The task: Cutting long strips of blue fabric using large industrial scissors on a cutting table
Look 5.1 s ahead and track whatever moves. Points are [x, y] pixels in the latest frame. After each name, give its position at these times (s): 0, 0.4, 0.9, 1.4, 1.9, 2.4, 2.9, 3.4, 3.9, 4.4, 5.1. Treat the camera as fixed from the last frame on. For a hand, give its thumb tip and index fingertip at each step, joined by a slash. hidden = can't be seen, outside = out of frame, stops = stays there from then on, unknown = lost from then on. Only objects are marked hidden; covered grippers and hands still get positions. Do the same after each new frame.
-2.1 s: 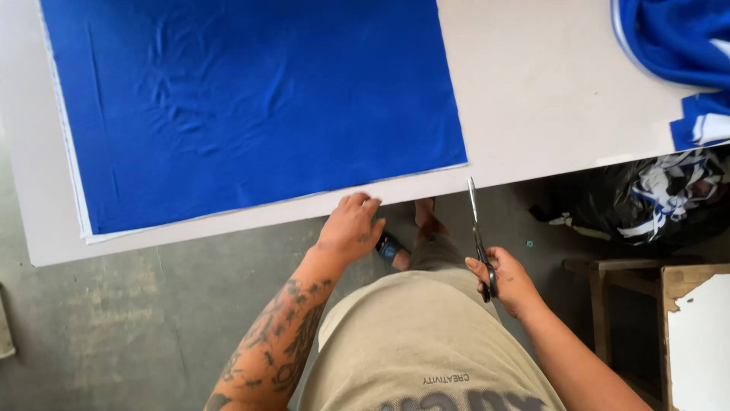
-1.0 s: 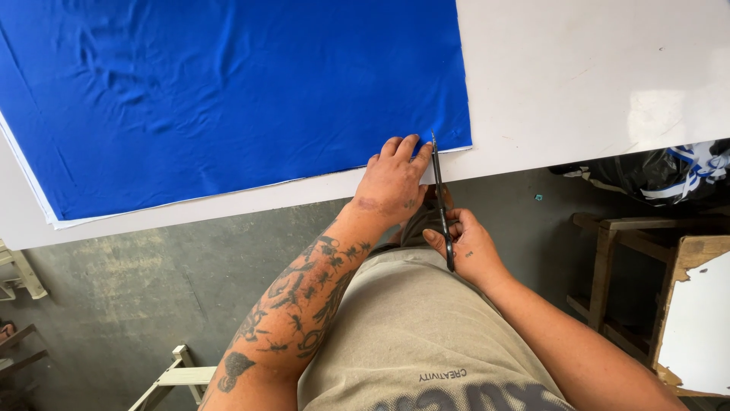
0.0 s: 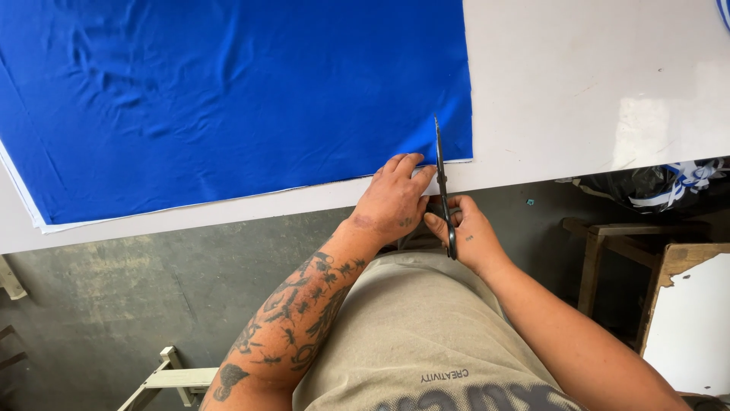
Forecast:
large black-handled scissors: [443, 186] [442, 184] [440, 162] [435, 129] [431, 100] [430, 84] [427, 63] [423, 39] [421, 4] outside outside
left hand: [424, 200]/[431, 169] [417, 200]/[423, 183] [413, 205]/[421, 192] [414, 205]/[421, 194] [410, 200]/[420, 194] [360, 77]/[363, 52] [339, 16]/outside [340, 21]/outside [341, 26]/outside stops
right hand: [422, 215]/[443, 207] [423, 214]/[439, 213] [419, 191]/[437, 192] [412, 157]/[432, 162] [404, 123]/[429, 134] [405, 104]/[429, 120] [400, 87]/[427, 105] [399, 65]/[423, 83] [395, 30]/[420, 50] outside/[417, 14] outside

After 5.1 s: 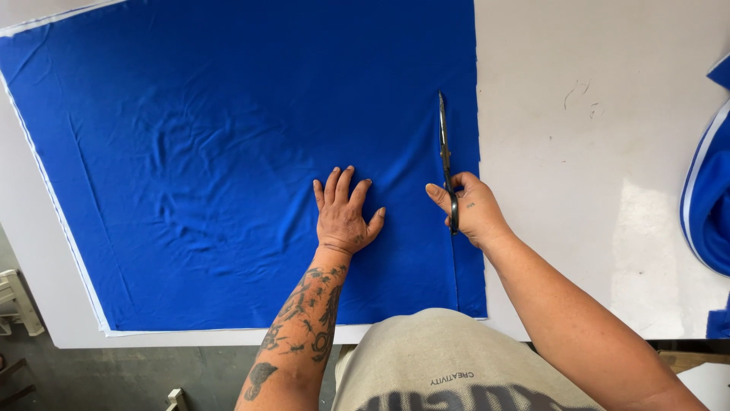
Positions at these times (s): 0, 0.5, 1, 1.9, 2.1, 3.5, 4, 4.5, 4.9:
large black-handled scissors: [446, 162] [444, 132] [440, 100] [436, 45] [434, 35] [431, 5] outside [570, 51] [505, 350]
long blue fabric strip: hidden hidden hidden hidden hidden hidden [460, 149] [506, 146] [473, 210]
right hand: [424, 182]/[443, 190] [423, 151]/[441, 162] [419, 118]/[441, 131] [412, 53]/[433, 83] [410, 51]/[439, 67] [403, 18]/[432, 37] [403, 8]/[433, 27] [544, 68]/[559, 81] [498, 369]/[501, 375]

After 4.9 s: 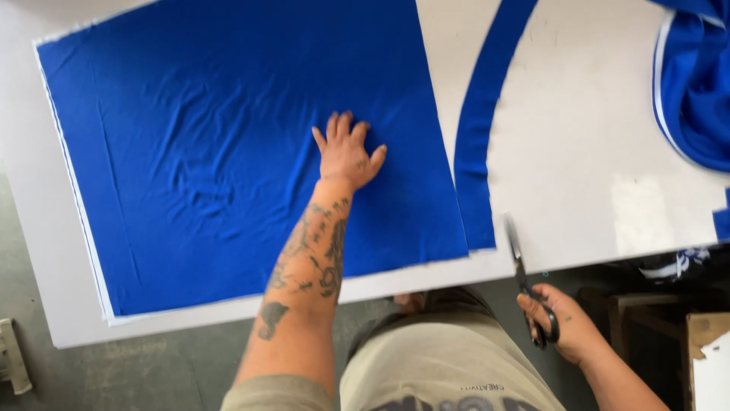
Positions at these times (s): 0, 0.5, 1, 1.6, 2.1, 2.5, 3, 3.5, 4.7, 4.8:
large black-handled scissors: [522, 277] [486, 338] [455, 312] [446, 295] [445, 293] [447, 294] [443, 276] [439, 257] [430, 216] [430, 216]
left hand: [384, 148]/[367, 126] [413, 286]/[409, 268] [424, 285]/[428, 255] [422, 283]/[432, 253] [421, 284]/[432, 255] [423, 285]/[432, 258] [415, 288]/[427, 272] [413, 293]/[422, 279] [373, 193]/[363, 160] [373, 187]/[363, 153]
right hand: [519, 296]/[523, 306] [476, 372]/[488, 354] [442, 343]/[457, 330] [433, 326]/[450, 314] [430, 322]/[448, 311] [434, 323]/[448, 315] [430, 305]/[443, 300] [424, 283]/[442, 280] [414, 239]/[435, 240] [414, 240]/[434, 241]

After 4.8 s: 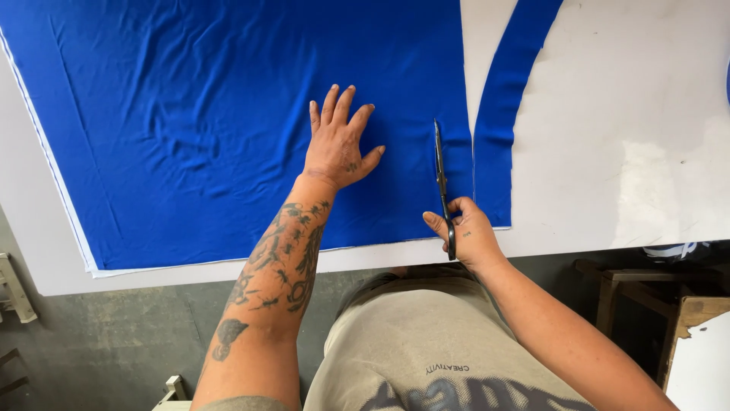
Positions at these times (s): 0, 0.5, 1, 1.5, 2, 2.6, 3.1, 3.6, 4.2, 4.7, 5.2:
large black-handled scissors: [443, 186] [441, 163] [436, 137] [433, 110] [431, 86] [427, 50] [424, 22] outside outside outside outside
right hand: [423, 213]/[444, 214] [422, 186]/[443, 190] [415, 160]/[440, 166] [409, 134]/[436, 143] [407, 109]/[435, 122] [401, 66]/[428, 89] [400, 37]/[425, 67] [397, 3]/[422, 38] outside outside outside

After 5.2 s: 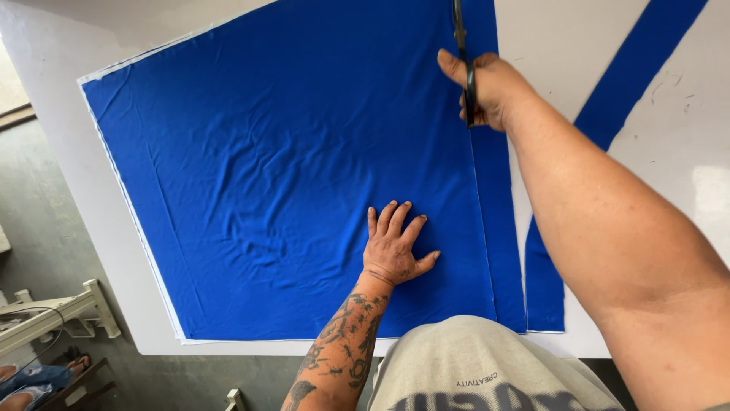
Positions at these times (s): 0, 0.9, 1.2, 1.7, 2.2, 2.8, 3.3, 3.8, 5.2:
large black-handled scissors: [462, 48] [461, 27] [465, 28] [709, 79] [571, 375] [493, 386] [472, 372] [468, 363] [467, 342]
long blue fabric strip: [603, 114] [603, 114] [603, 114] [603, 114] [561, 379] [601, 168] stops
long blue fabric strip: hidden [492, 170] [492, 170] [567, 163] [533, 208] [548, 163] stops
left hand: [438, 253]/[425, 217] [437, 253]/[423, 218] [437, 253]/[424, 217] [438, 252]/[425, 216] [437, 256]/[425, 219] [438, 340]/[444, 313] [444, 355]/[455, 319] [444, 360]/[458, 324] [433, 362]/[452, 334]
right hand: [440, 52]/[464, 64] [430, 31]/[464, 30] [430, 24]/[463, 20] [680, 85]/[700, 94] [564, 403]/[568, 402] outside/[494, 401] [456, 403]/[475, 382] [453, 392]/[475, 374] [450, 372]/[470, 356]

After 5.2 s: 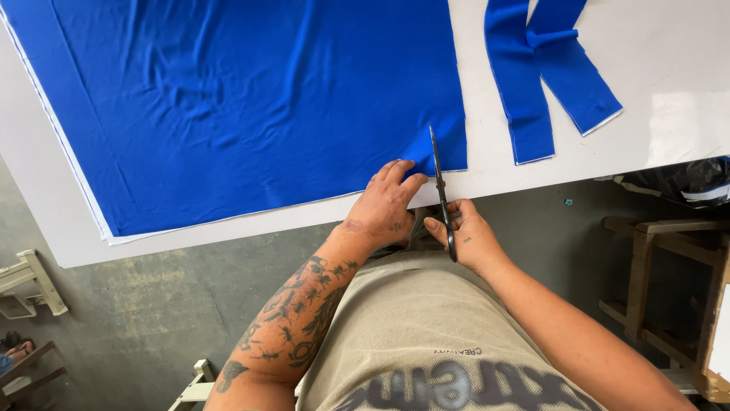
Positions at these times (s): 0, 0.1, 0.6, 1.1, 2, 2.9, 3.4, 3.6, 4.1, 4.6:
large black-handled scissors: [441, 192] [442, 193] [438, 170] [435, 148] [429, 116] [421, 72] [417, 53] [413, 28] outside outside
left hand: [404, 213]/[424, 180] [404, 212]/[425, 182] [405, 210]/[421, 189] [401, 211]/[418, 190] [398, 196]/[415, 184] [359, 46]/[340, 11] [363, 53]/[340, 15] stops
right hand: [424, 220]/[446, 214] [428, 222]/[446, 217] [417, 197]/[440, 197] [413, 174]/[439, 176] [407, 143]/[430, 149] [397, 94]/[427, 107] [393, 76]/[424, 91] [388, 48]/[421, 69] [383, 19]/[416, 44] outside/[410, 24]

